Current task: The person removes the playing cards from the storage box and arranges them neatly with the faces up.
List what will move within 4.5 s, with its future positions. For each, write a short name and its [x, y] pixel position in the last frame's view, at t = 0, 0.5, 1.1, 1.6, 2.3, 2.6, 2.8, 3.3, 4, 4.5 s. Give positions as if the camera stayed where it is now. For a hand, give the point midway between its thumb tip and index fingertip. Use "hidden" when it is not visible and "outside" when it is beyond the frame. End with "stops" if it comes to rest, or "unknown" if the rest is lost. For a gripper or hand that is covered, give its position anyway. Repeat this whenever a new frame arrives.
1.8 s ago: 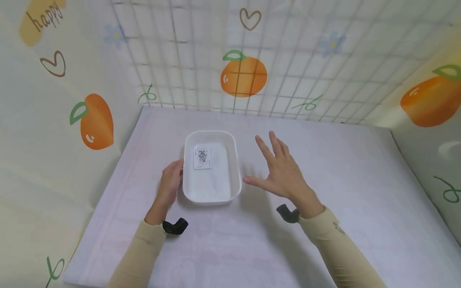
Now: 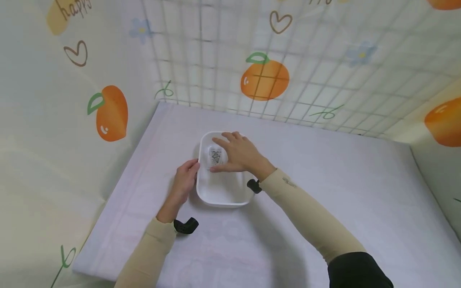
joker playing card: [216, 157] [216, 157] [216, 157] [215, 158] [216, 157] [217, 156] [218, 154] [239, 147] [272, 150] [271, 158]
right hand: [227, 153] [225, 154] [223, 157] [225, 158] [227, 159] [229, 158] [232, 157] [252, 152] [282, 155] [282, 163]

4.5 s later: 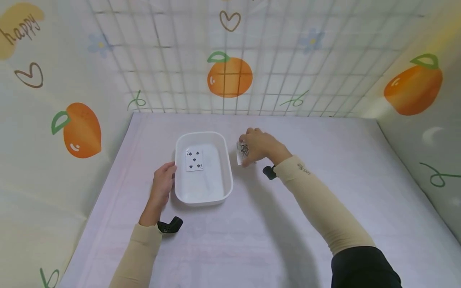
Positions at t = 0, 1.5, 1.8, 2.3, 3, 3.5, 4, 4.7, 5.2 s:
joker playing card: [245, 150] [240, 164] stops
right hand: [255, 154] [250, 166] [250, 167] [251, 162] [251, 152] [247, 150] [239, 148] [227, 149] [214, 151]

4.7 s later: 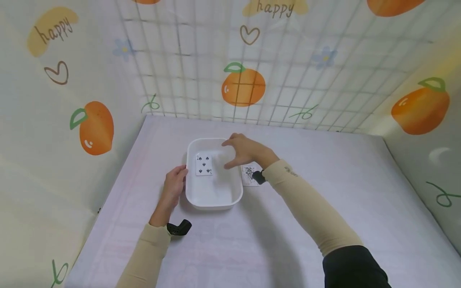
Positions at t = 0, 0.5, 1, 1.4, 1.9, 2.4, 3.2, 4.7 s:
right hand: [238, 155] [225, 157] [217, 159] [213, 161] [213, 162] [213, 162] [212, 164] [215, 162]

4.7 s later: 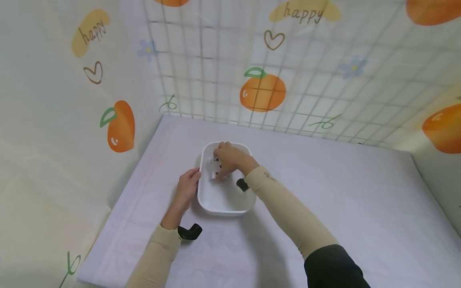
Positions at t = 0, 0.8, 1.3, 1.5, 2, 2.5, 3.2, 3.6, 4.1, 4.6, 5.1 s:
five of spades playing card: [220, 166] [232, 163] [245, 157] [252, 156] [277, 155] [297, 165] [297, 175] [296, 178] [292, 184] stops
right hand: [230, 167] [239, 163] [251, 158] [258, 156] [281, 154] [300, 164] [300, 174] [297, 177] [293, 182] stops

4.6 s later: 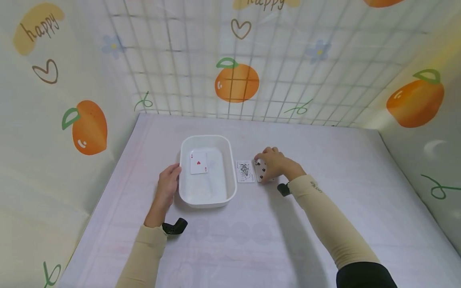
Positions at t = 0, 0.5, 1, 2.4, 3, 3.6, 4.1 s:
right hand: [271, 170] [272, 170] [271, 166] [247, 140] [224, 144] [213, 151] [209, 154]

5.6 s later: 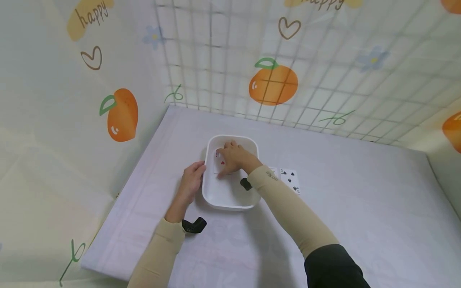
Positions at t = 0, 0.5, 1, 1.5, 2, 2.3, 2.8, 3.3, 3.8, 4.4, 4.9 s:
ace of hearts playing card: [223, 162] [222, 163] [222, 163] [222, 164] [223, 162] [226, 159] [234, 156] [245, 153] [258, 151] [278, 155] [291, 160]
right hand: [232, 164] [232, 164] [232, 163] [232, 163] [233, 162] [236, 159] [244, 156] [254, 154] [267, 152] [288, 156] [300, 161]

